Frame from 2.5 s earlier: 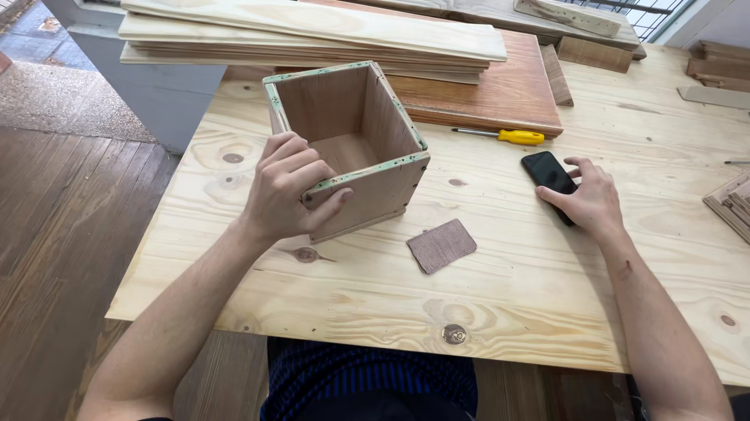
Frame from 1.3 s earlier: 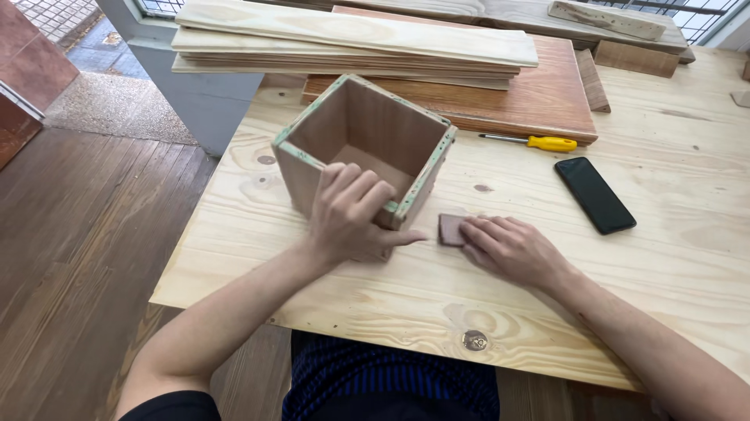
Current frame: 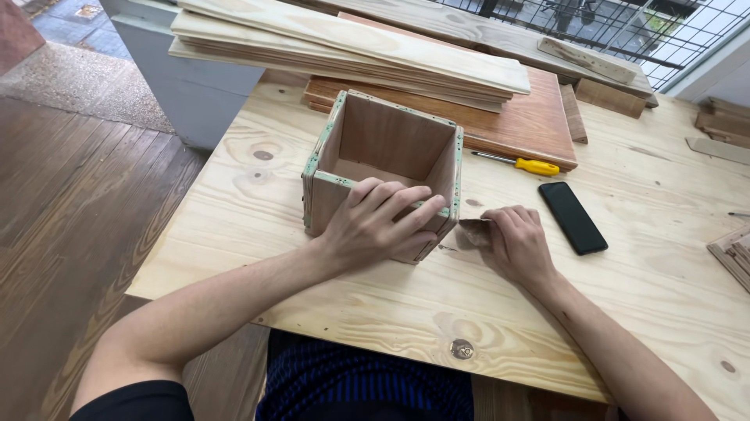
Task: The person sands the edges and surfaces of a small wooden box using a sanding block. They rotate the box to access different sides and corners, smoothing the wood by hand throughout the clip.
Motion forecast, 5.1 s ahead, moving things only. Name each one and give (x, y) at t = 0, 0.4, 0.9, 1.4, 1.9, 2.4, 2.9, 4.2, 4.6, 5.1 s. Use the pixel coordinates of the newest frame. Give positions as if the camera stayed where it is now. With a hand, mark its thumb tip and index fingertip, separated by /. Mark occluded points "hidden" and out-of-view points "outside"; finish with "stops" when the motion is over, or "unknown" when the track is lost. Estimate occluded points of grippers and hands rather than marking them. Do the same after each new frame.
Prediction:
small open wooden box: (382, 173) (383, 173) (401, 175) stops
piece of brown sandpaper: (478, 226) (476, 238) (495, 216) (527, 180) (506, 171) (483, 190) (481, 187) (481, 181) (498, 168) (487, 207)
left hand: (438, 233)/(437, 199) (435, 235)/(440, 208) (433, 247)/(437, 204) (431, 244)/(431, 199) (427, 243)/(420, 196) (425, 242)/(420, 195) stops
right hand: (491, 223)/(481, 216) (465, 257)/(470, 221) (534, 179)/(516, 158) (478, 203)/(453, 176) (475, 209)/(452, 183) (466, 221)/(443, 192) (474, 206)/(450, 178) (472, 211)/(458, 178) (485, 190)/(468, 167) (479, 222)/(459, 188)

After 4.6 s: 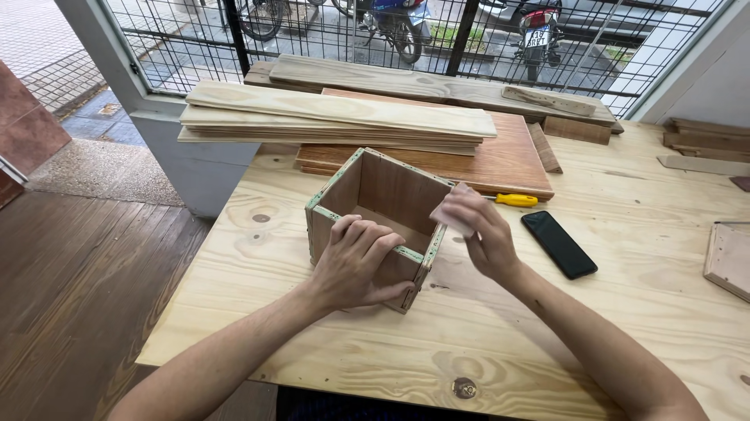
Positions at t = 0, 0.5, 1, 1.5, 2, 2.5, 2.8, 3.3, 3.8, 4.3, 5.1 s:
piece of brown sandpaper: (455, 208) (446, 242) (465, 208) (443, 242) (440, 255) (434, 243) (447, 222) (441, 223) (449, 230) (449, 229) (448, 236)
right hand: (459, 228)/(441, 209) (455, 258)/(435, 229) (476, 226)/(447, 208) (465, 275)/(435, 236) (444, 288)/(425, 250) (443, 282)/(419, 247) (452, 269)/(431, 234) (446, 258)/(418, 230) (440, 261)/(417, 246) (444, 247)/(430, 229) (449, 258)/(431, 229)

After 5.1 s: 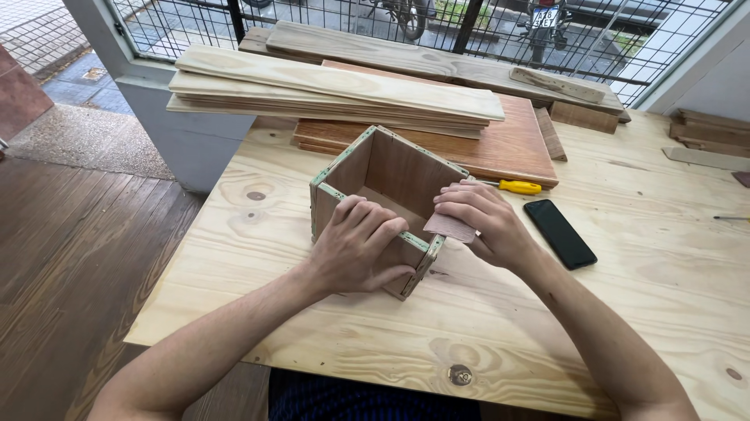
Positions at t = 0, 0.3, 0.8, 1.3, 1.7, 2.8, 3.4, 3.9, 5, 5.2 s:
piece of brown sandpaper: (454, 220) (454, 222) (454, 229) (461, 210) (462, 209) (463, 201) (449, 197) (430, 241) (439, 217) (432, 245)
left hand: (413, 268)/(404, 225) (413, 268)/(405, 226) (412, 267)/(404, 224) (412, 268)/(403, 225) (411, 269)/(402, 226) (351, 236)/(369, 224) (403, 265)/(386, 223) (399, 272)/(375, 230) (394, 244)/(372, 227) (423, 192)/(410, 199)
right hand: (454, 243)/(435, 212) (454, 245)/(431, 218) (457, 258)/(436, 215) (459, 241)/(446, 200) (461, 245)/(447, 200) (468, 211)/(448, 184) (457, 230)/(434, 198) (438, 261)/(417, 229) (442, 257)/(424, 218) (437, 285)/(412, 250)

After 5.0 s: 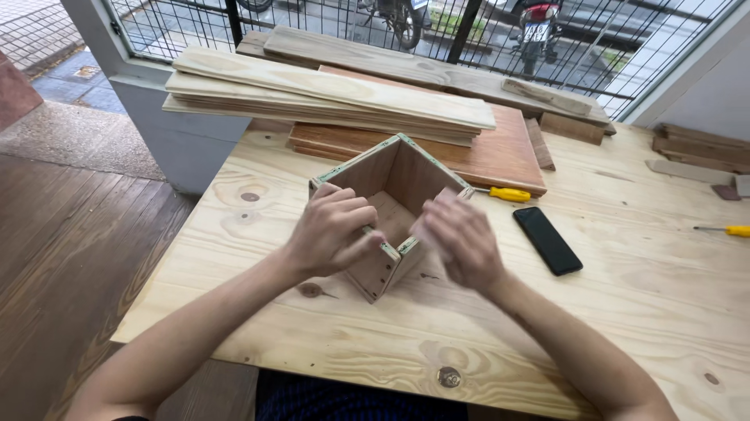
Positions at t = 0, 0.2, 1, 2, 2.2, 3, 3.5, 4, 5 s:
piece of brown sandpaper: (436, 220) (429, 247) (429, 258) stops
left hand: (392, 245)/(370, 229) (420, 195)/(408, 202) (459, 199)/(459, 201) (455, 196)/(447, 208) (454, 184)/(454, 197) (427, 180)/(431, 185) (460, 199)/(459, 200) stops
right hand: (439, 259)/(421, 221) (433, 287)/(409, 252) (432, 286)/(408, 258) (426, 284)/(408, 260) (428, 281)/(408, 257) (442, 284)/(409, 257) stops

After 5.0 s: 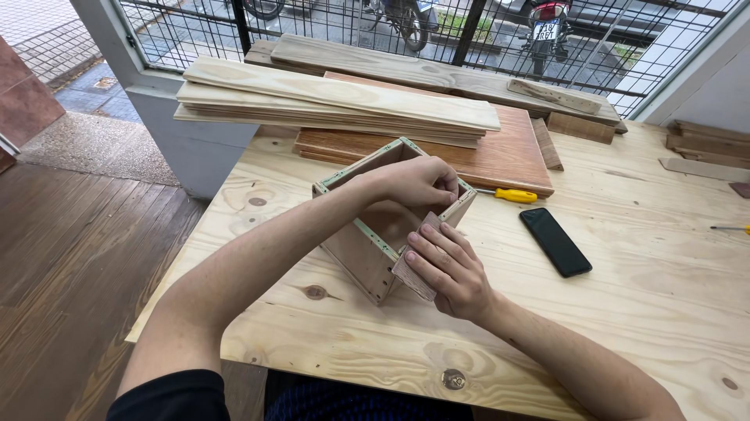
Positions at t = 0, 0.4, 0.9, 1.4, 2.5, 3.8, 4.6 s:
piece of brown sandpaper: (422, 256) (421, 257) (424, 238) (449, 210) (448, 225) (448, 231) (445, 241)
left hand: (454, 200)/(453, 203) (456, 201)/(443, 207) (430, 194)/(417, 190) (413, 271)/(379, 239) (384, 253)/(360, 233) stops
right hand: (430, 281)/(402, 255) (429, 282)/(401, 255) (442, 251)/(413, 230) (446, 212)/(432, 212) (451, 222)/(452, 227) (442, 242)/(439, 232) (437, 245)/(421, 236)

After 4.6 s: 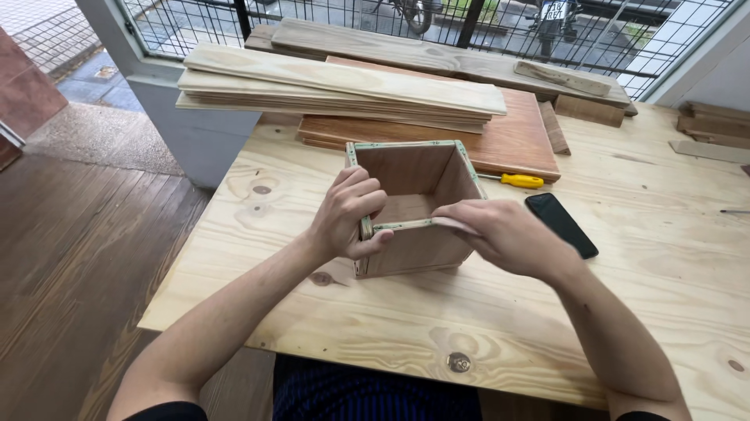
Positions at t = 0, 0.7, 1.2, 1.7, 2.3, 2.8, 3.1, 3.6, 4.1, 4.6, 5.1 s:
small open wooden box: (414, 207) (409, 208) (395, 198) (395, 196) (393, 192) (392, 193) (392, 195) (392, 192) stops
piece of brown sandpaper: (456, 225) (457, 223) (446, 208) (447, 199) (430, 221) (449, 191) (443, 198) (432, 207) (443, 182) (426, 205) (434, 192)
left hand: (395, 240)/(368, 221) (399, 236)/(370, 219) (427, 247)/(388, 221) (418, 259)/(382, 217) (416, 253)/(383, 215) (414, 249)/(384, 214) (414, 249)/(385, 214) (415, 246)/(386, 213) (417, 243)/(386, 211) (416, 239)/(385, 213) (419, 234)/(390, 210)
right hand: (448, 228)/(431, 220) (449, 226)/(432, 219) (440, 227)/(426, 206) (451, 211)/(438, 180) (443, 224)/(423, 189) (457, 202)/(442, 172) (453, 206)/(436, 181) (439, 206)/(430, 178) (440, 197)/(434, 168) (433, 208)/(420, 179) (444, 196)/(426, 169)

